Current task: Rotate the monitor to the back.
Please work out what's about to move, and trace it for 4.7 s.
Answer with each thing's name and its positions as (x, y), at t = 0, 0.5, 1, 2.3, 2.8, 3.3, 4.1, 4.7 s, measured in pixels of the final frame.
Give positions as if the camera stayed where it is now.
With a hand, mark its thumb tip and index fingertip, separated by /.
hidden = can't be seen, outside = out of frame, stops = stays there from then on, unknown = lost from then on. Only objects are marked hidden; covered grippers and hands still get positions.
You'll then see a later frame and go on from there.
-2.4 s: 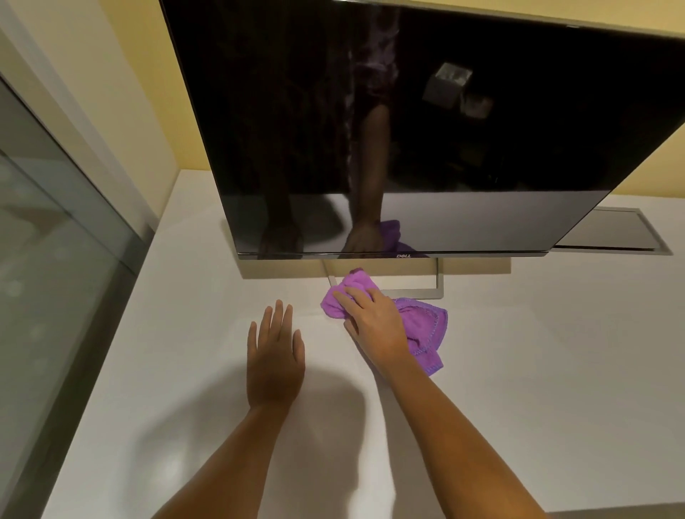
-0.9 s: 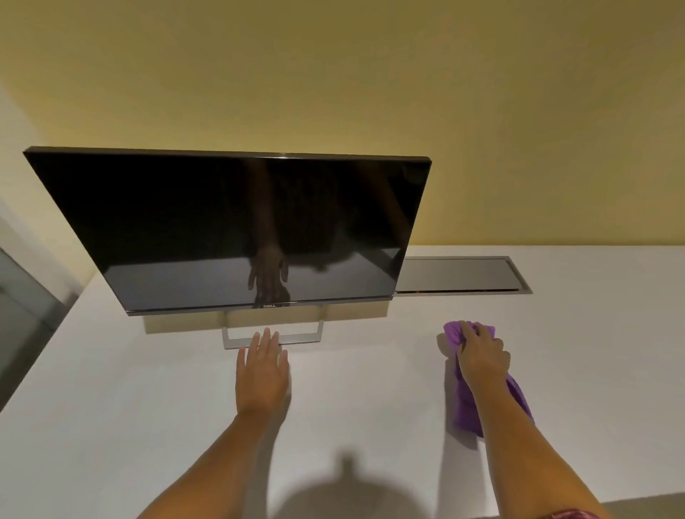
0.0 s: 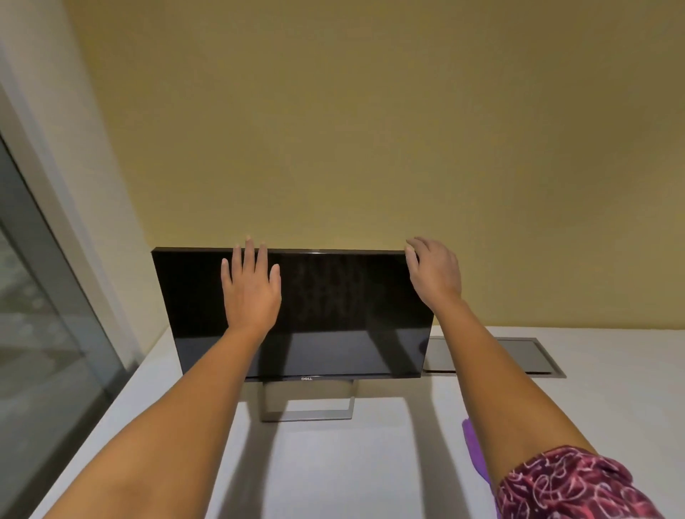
black Dell monitor: (302, 317) (303, 318) (310, 330) (316, 364) (312, 368) (309, 374) (292, 337) (301, 312)
left hand: (271, 265)/(257, 241) (269, 254)/(251, 233) (275, 244)/(257, 226) (289, 247)/(285, 227) (303, 247)/(300, 233) (297, 275)/(288, 245) (284, 264)/(268, 268) (274, 253)/(258, 247)
right hand: (413, 247)/(411, 243) (408, 245)/(415, 265) (387, 274)/(428, 294) (346, 297)/(326, 308) (335, 236)/(326, 236) (312, 232)/(281, 233) (349, 231)/(322, 233) (362, 235)/(362, 244)

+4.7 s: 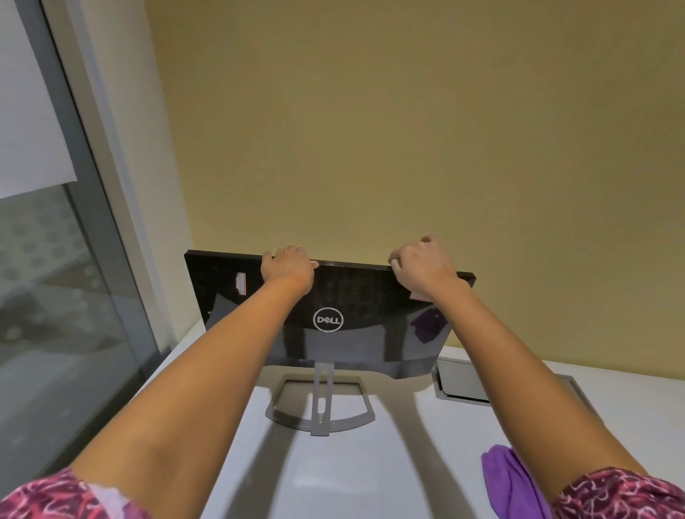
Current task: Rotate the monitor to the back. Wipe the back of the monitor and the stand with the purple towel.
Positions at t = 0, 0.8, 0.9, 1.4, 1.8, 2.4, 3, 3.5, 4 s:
purple towel: (512, 487) (512, 487) (512, 487) (512, 487) (512, 487) outside (550, 446) (473, 375) (316, 314)
left hand: (309, 260)/(294, 253) (304, 249)/(302, 239) (304, 249)/(302, 239) (308, 262)/(295, 241) (376, 335)/(361, 302) (441, 478)/(422, 453) (480, 411)/(471, 417) (432, 331)/(440, 334) (319, 266)/(375, 288)
right hand: (396, 251)/(395, 260) (426, 255)/(418, 248) (427, 256)/(418, 249) (455, 266)/(453, 246) (533, 362)/(541, 338) (526, 505)/(562, 490) (517, 412)/(508, 409) (454, 328)/(463, 312) (356, 288)/(367, 267)

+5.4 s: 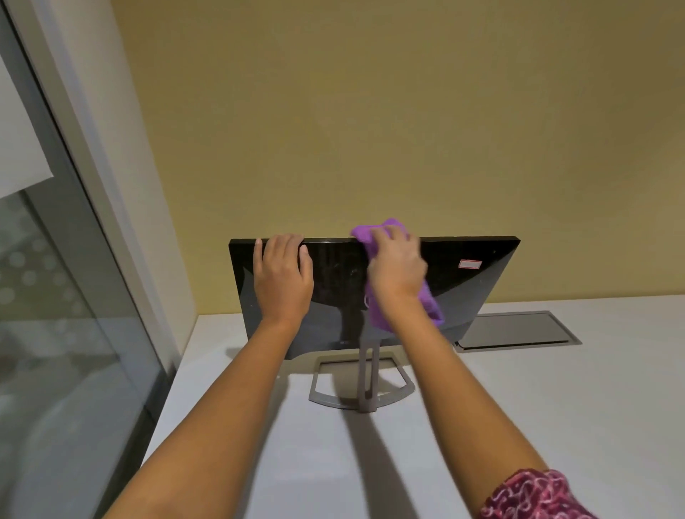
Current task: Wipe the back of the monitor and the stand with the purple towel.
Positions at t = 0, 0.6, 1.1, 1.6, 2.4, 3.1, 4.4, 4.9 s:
purple towel: (394, 273) (484, 270) (415, 269) (508, 273) (475, 268) (438, 290) (394, 295) (353, 288)
left hand: (298, 247)/(297, 240) (302, 247)/(297, 242) (379, 240)/(376, 244) (380, 239)/(377, 244) (379, 239)/(375, 242) (378, 241)/(375, 241) (295, 246)/(302, 237) (284, 246)/(291, 239)
right hand: (384, 251)/(377, 234) (477, 257)/(476, 236) (406, 270)/(401, 242) (517, 261)/(517, 236) (456, 282)/(473, 236) (443, 306)/(430, 262) (392, 314)/(384, 266) (355, 305)/(348, 257)

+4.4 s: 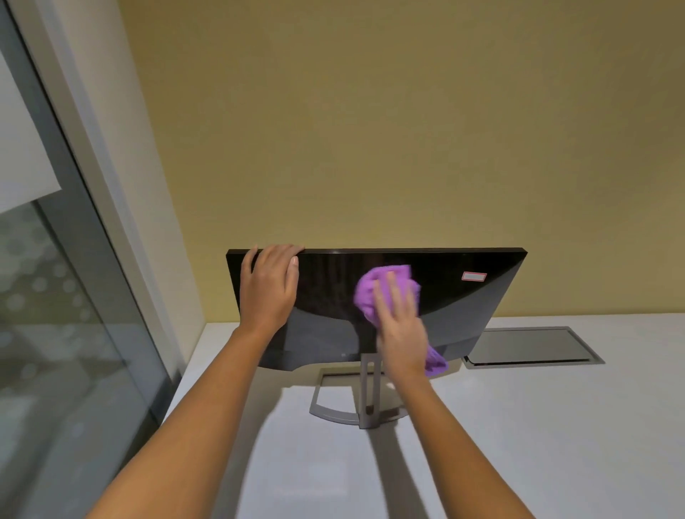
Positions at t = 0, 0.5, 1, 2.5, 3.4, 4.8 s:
purple towel: (393, 308) (350, 301) (429, 295) (357, 281) (307, 304) (292, 296)
left hand: (289, 257)/(299, 248) (278, 257)/(287, 250) (281, 253)/(288, 252) (218, 252)/(243, 245) (199, 276)/(233, 276) (195, 280)/(234, 282)
right hand: (391, 327)/(383, 278) (353, 317)/(345, 268) (414, 298)/(426, 258) (337, 287)/(348, 245) (308, 325)/(272, 286) (286, 313)/(251, 284)

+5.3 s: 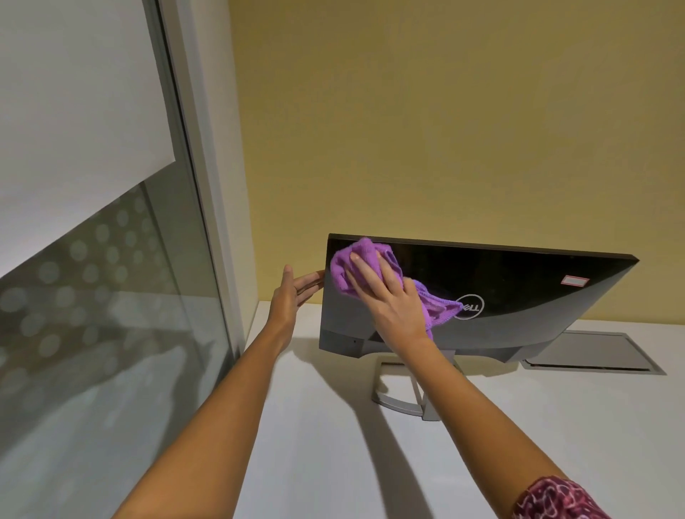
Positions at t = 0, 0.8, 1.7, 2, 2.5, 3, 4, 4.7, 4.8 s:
black Dell monitor: (462, 305) (461, 304) (462, 305) (461, 305) (463, 306) (461, 305) (468, 305) (478, 304) (478, 304)
purple towel: (385, 286) (367, 295) (372, 338) (399, 335) (374, 329) (374, 284) (441, 283) (477, 301) (477, 311)
left hand: (289, 267)/(323, 273) (289, 266)/(321, 272) (291, 264)/(323, 274) (294, 264)/(324, 272) (295, 265)/(322, 273) (296, 264)/(323, 273) (339, 267)/(329, 243) (461, 258)/(455, 236) (467, 257)/(458, 238)
right hand: (378, 307)/(349, 268) (356, 313)/(325, 292) (357, 354)/(325, 340) (396, 354)/(368, 319) (361, 342)/(326, 321) (361, 291)/(363, 255) (423, 279)/(441, 248) (449, 302)/(461, 272) (458, 312)/(465, 282)

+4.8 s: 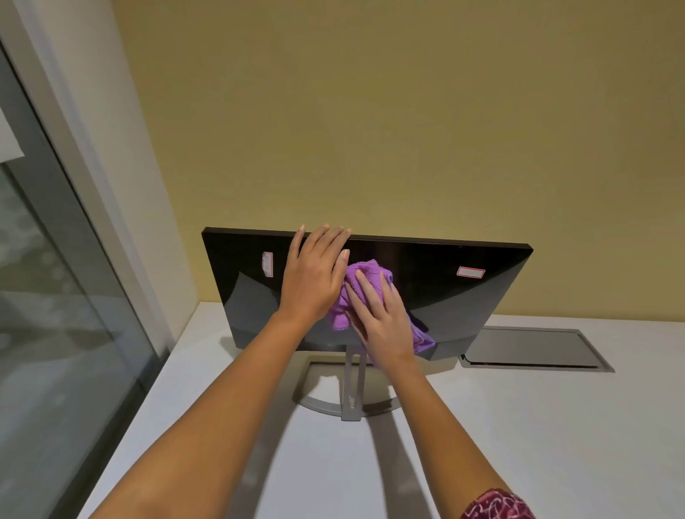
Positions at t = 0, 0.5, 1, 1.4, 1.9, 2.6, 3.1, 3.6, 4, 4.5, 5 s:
black Dell monitor: (359, 296) (370, 298) stops
purple towel: (375, 305) (430, 265) (495, 272) (424, 269) (484, 269) (460, 316) (486, 274) (425, 333) (419, 306) (442, 287) (428, 339)
left hand: (341, 248)/(342, 229) (373, 245)/(371, 233) (377, 243)/(376, 233) (376, 245)/(372, 234) (376, 245)/(376, 231) (374, 247)/(374, 233) (374, 246)/(374, 232) (372, 247)/(373, 232) (372, 246)/(374, 230) (372, 248)/(373, 231) (365, 247)/(367, 229)
right hand: (358, 306)/(360, 275) (413, 252)/(428, 225) (506, 247)/(508, 242) (410, 249)/(413, 234) (489, 253)/(497, 239) (475, 290)/(500, 284) (485, 258)/(507, 237) (417, 324)/(449, 303) (397, 315)/(385, 285) (423, 284)/(432, 248) (417, 338)/(389, 318)

